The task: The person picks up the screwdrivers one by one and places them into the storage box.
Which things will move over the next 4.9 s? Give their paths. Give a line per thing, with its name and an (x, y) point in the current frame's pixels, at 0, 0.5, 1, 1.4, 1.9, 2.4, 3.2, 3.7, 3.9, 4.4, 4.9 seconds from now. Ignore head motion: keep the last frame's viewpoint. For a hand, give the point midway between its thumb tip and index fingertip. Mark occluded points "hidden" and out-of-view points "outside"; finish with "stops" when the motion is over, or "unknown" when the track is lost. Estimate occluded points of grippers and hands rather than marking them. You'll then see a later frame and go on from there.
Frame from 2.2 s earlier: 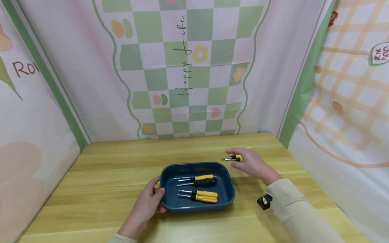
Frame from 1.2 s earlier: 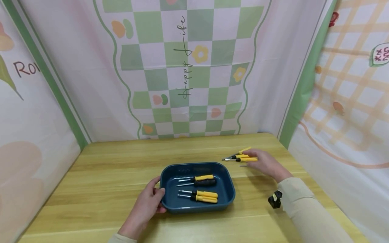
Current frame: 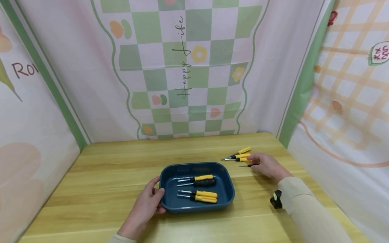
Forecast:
small black screwdriver: (250, 165) (251, 166) (251, 169) (251, 169) (248, 170) (245, 167) (236, 162) (230, 161) (227, 161) (219, 163) (212, 166)
right hand: (257, 163) (257, 166) (261, 169) (260, 170) (257, 172) (252, 169) (243, 163) (238, 163) (235, 163) (227, 164) (220, 166)

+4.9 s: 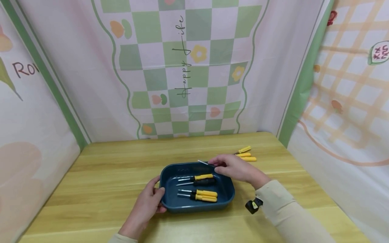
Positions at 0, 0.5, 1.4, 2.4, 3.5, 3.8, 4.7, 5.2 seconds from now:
small black screwdriver: (211, 165) (205, 170) (201, 180) (201, 185) stops
right hand: (220, 166) (214, 170) (209, 178) (209, 180) (209, 179) (208, 178) (213, 165) (222, 158)

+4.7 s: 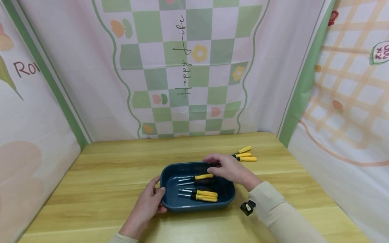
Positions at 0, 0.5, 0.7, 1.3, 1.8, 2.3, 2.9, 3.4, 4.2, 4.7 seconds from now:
right hand: (213, 165) (222, 158) (226, 156) (236, 154) (245, 154) (250, 155) (250, 157) (249, 158) (251, 163) (251, 165)

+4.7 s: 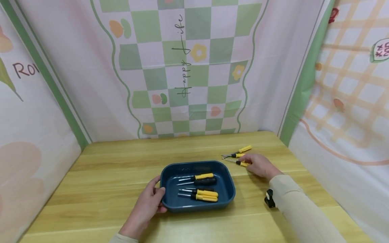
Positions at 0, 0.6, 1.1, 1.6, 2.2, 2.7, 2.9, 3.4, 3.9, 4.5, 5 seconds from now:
yellow-handled screwdriver with black collar: (241, 163) (240, 166) (238, 166) (235, 162) (232, 160) (231, 158) (229, 157) (224, 158) (218, 160) (213, 164) (210, 168)
right hand: (251, 165) (249, 167) (246, 167) (244, 163) (242, 160) (240, 159) (238, 158) (233, 158) (227, 160) (221, 164) (217, 168)

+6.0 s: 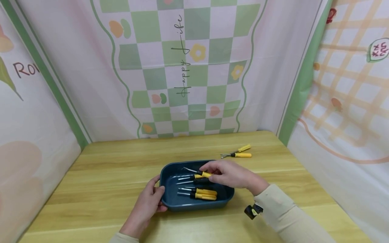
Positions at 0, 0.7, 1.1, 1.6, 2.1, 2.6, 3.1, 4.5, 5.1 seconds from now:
yellow-handled screwdriver with black collar: (204, 173) (201, 181) (200, 186) (199, 192) (199, 196) (200, 197) (200, 197) (200, 202) (201, 201)
right hand: (212, 174) (210, 181) (209, 186) (208, 191) (209, 193) (209, 194) (209, 194) (209, 194) (209, 190)

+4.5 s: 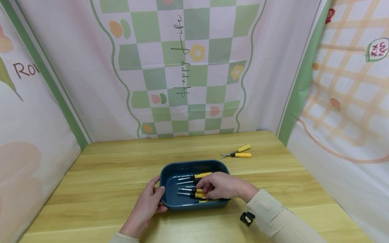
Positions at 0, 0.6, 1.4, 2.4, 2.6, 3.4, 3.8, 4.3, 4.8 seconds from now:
right hand: (209, 194) (209, 189) (214, 171) (228, 156) (231, 155) (240, 154) (242, 153) stops

